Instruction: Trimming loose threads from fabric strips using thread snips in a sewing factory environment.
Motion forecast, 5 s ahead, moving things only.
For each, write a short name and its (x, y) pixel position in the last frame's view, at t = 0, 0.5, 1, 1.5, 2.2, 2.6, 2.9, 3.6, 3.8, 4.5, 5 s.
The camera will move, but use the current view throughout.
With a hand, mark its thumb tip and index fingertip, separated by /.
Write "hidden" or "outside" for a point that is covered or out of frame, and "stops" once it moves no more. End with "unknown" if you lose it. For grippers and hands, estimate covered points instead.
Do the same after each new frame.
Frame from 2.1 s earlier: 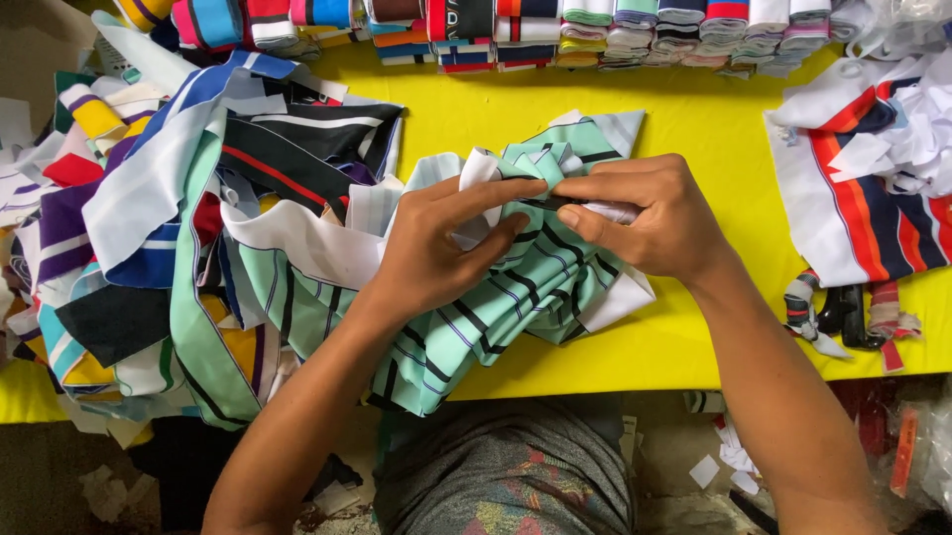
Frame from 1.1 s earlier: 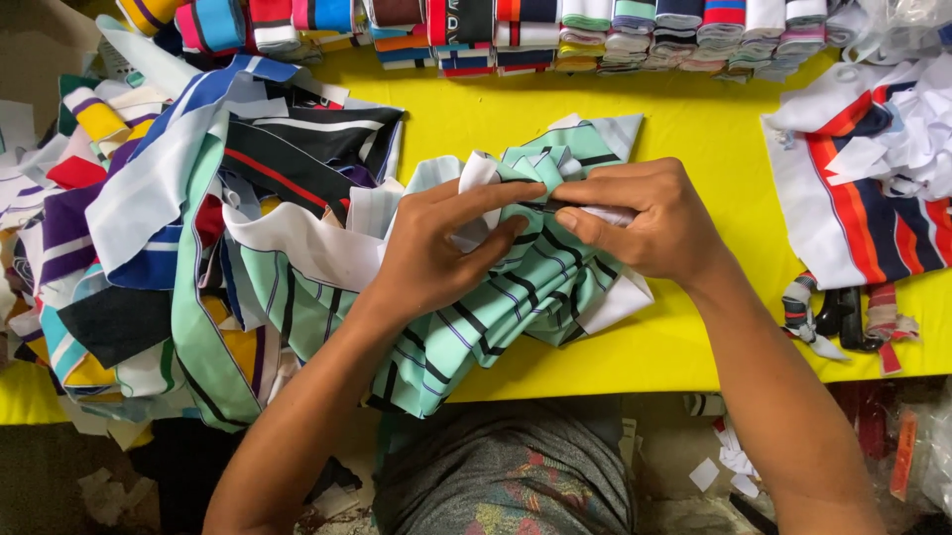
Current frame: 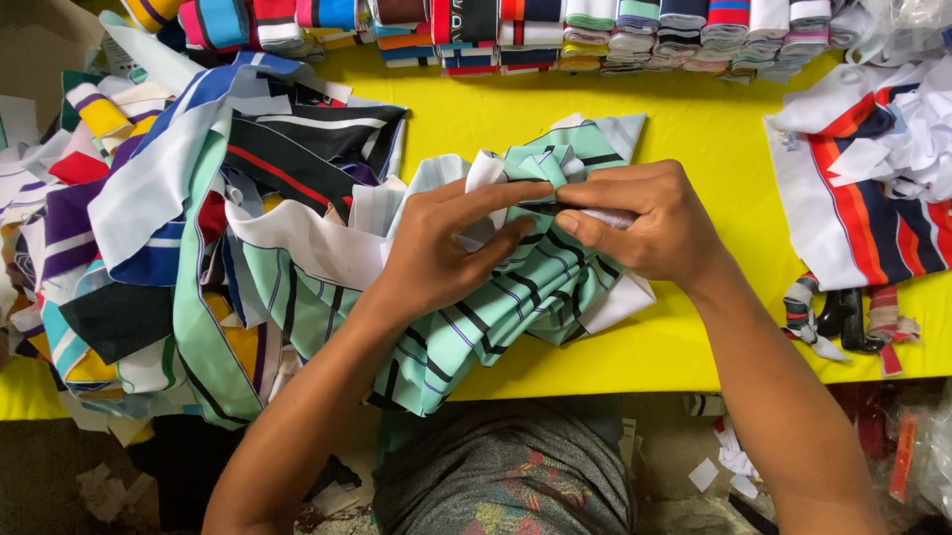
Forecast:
left hand: (528, 220)/(551, 180) (529, 221)/(552, 185) (528, 223)/(548, 184) (526, 223)/(548, 185) (528, 222)/(548, 180) (504, 211)/(536, 159) (511, 206)/(513, 164) (517, 222)/(533, 193) (519, 215)/(526, 180) stops

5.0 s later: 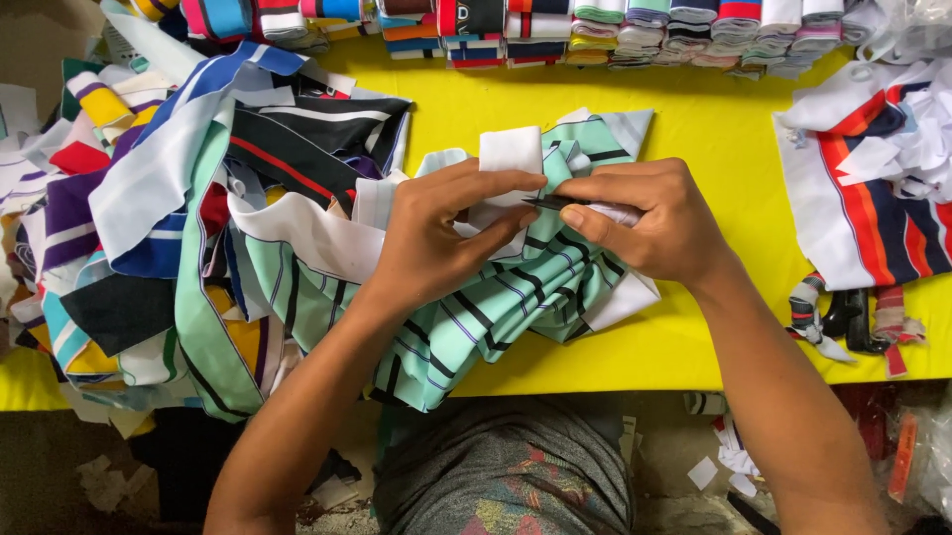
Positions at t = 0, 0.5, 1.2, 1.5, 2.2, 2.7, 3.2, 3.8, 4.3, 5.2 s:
black thread snips: (570, 204) (571, 204) (569, 204) (572, 204) (573, 204) (570, 211) (570, 213) (563, 218) (559, 220) (555, 220)
mint striped fabric strip with white ends: (533, 168) (537, 168) (537, 168) (535, 168) (539, 169) (543, 173) (543, 173) (545, 174) (549, 173) (553, 172)
left hand: (528, 212)/(541, 177) (530, 215)/(544, 179) (534, 212)/(548, 176) (531, 216)/(544, 178) (534, 212)/(551, 176) (517, 222)/(547, 193) (518, 228)/(548, 193) (522, 233)/(556, 193) (529, 238)/(560, 193) (530, 239)/(562, 191)
right hand: (565, 204)/(547, 197) (565, 206)/(547, 198) (563, 208)/(546, 196) (567, 205)/(547, 196) (570, 207)/(549, 196) (566, 215)/(545, 201) (571, 214)/(551, 203) (561, 222)/(547, 214) (556, 225)/(565, 231) (552, 227)/(565, 236)

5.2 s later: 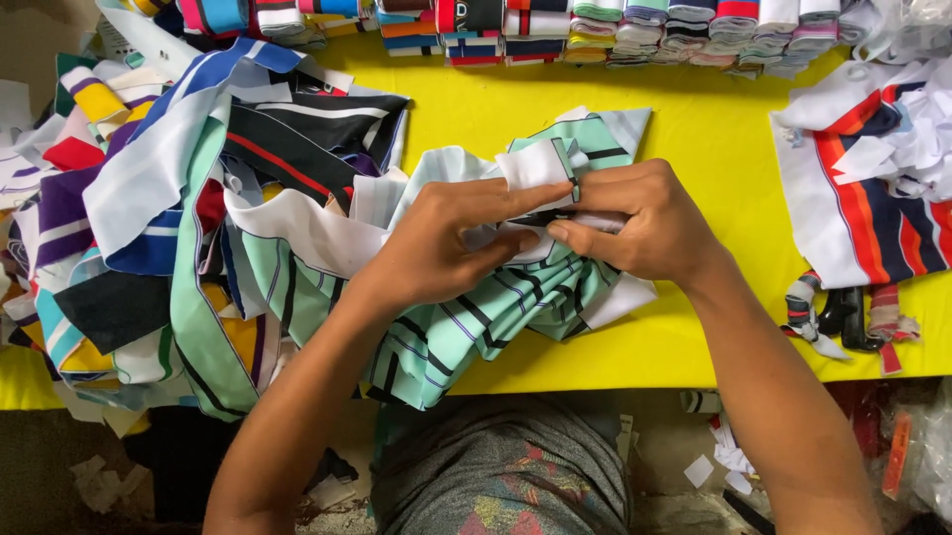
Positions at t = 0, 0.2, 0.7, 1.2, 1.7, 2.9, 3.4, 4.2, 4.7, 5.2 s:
black thread snips: (553, 217) (553, 217) (550, 220) (583, 209) (592, 166) (781, 90) (695, 117) (604, 158) (616, 160) (611, 164)
mint striped fabric strip with white ends: (552, 169) (550, 169) (551, 169) (541, 157) (517, 162) (509, 127) (516, 170) (541, 183) stops
left hand: (529, 237)/(560, 188) (529, 238)/(561, 190) (531, 238)/(564, 186) (523, 227)/(549, 177) (488, 169)/(485, 143) (404, 124)/(410, 67) (466, 149)/(473, 176) (537, 186)/(526, 150) (546, 206)/(560, 189) (557, 223)/(572, 204)
right hand: (550, 224)/(564, 234) (555, 223)/(556, 227) (551, 230)/(544, 221) (577, 218)/(565, 205) (612, 166)/(559, 171) (717, 90)/(727, 96) (652, 128)/(663, 121) (555, 175)/(562, 150) (566, 172)/(579, 138) (559, 176)/(571, 147)

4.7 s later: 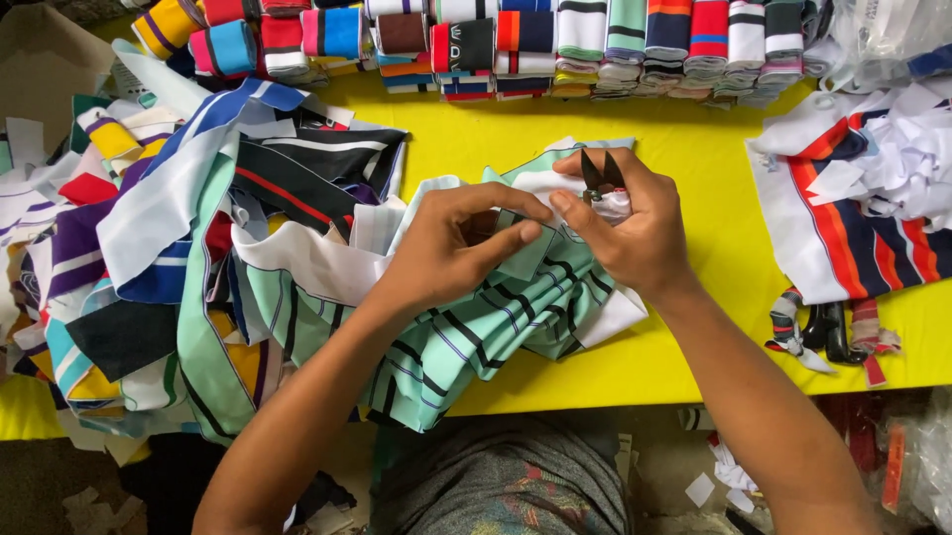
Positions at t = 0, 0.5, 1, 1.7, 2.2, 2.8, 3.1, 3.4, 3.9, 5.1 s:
black thread snips: (602, 186) (598, 189) (588, 203) (575, 221) (577, 222) (568, 222) (568, 220) (568, 222) (569, 222) (561, 224)
mint striped fabric strip with white ends: (535, 215) (532, 213) (514, 218) (515, 221) (519, 223) stops
left hand: (537, 230)/(550, 214) (548, 246)/(561, 228) (532, 227)/(543, 192) (529, 229)/(542, 200) (529, 233)/(546, 204) (529, 238)/(548, 210) (530, 239)/(549, 207) stops
right hand: (556, 197)/(567, 166) (549, 201)/(560, 174) (588, 190)/(555, 187) (566, 226)/(548, 222) (564, 225)/(549, 227) (568, 219)/(548, 229) (568, 217)/(548, 231) (569, 216)/(549, 231) stops

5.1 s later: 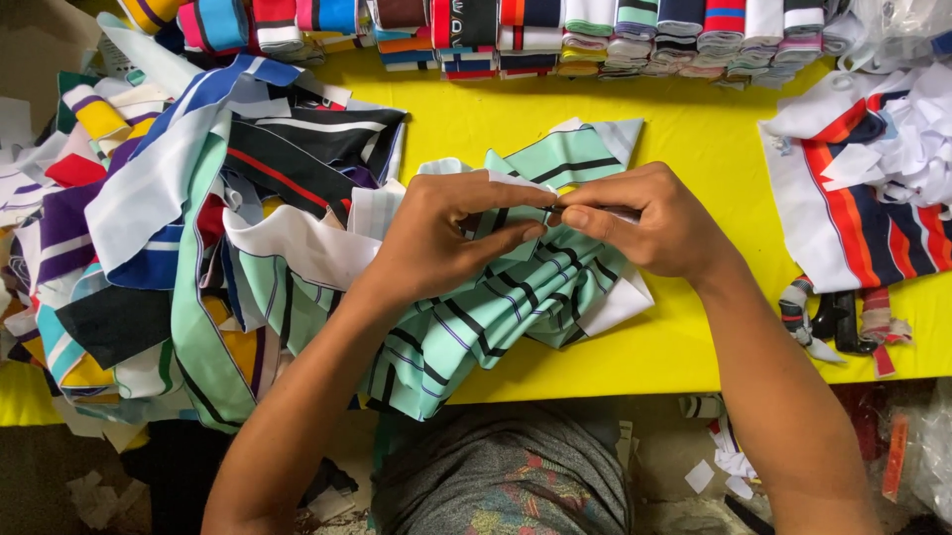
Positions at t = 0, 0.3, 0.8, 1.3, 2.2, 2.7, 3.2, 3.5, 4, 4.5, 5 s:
left hand: (540, 226)/(558, 193) (542, 227)/(561, 196) (546, 228)/(562, 192) (546, 227)/(563, 191) (548, 233)/(565, 194) (548, 238)/(564, 194) (531, 216)/(547, 168) (519, 202)/(527, 178) (522, 198)/(532, 174) (521, 201)/(527, 187) (530, 210)/(543, 184)
right hand: (571, 207)/(555, 225) (567, 206)/(554, 227) (568, 206)/(552, 219) (567, 206)/(551, 221) (563, 208)/(548, 225) (564, 208)/(549, 225) (569, 209)/(553, 219) (571, 206)/(552, 212) (571, 204)/(550, 207) stops

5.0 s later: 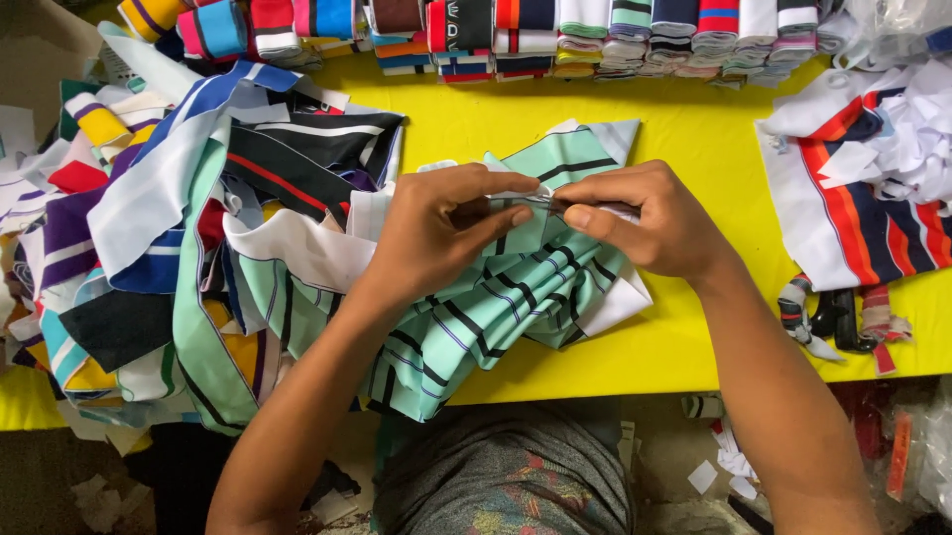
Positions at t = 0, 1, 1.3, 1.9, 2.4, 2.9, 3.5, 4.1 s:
left hand: (527, 211)/(540, 185) (540, 230)/(562, 197) (539, 229)/(561, 195) (543, 233)/(562, 198) stops
right hand: (575, 207)/(550, 204) (568, 210)/(542, 224) (567, 208)/(542, 221) (570, 210)/(545, 225) (573, 213)/(554, 230) (571, 212)/(559, 236) (564, 213)/(574, 247) (566, 217)/(575, 248)

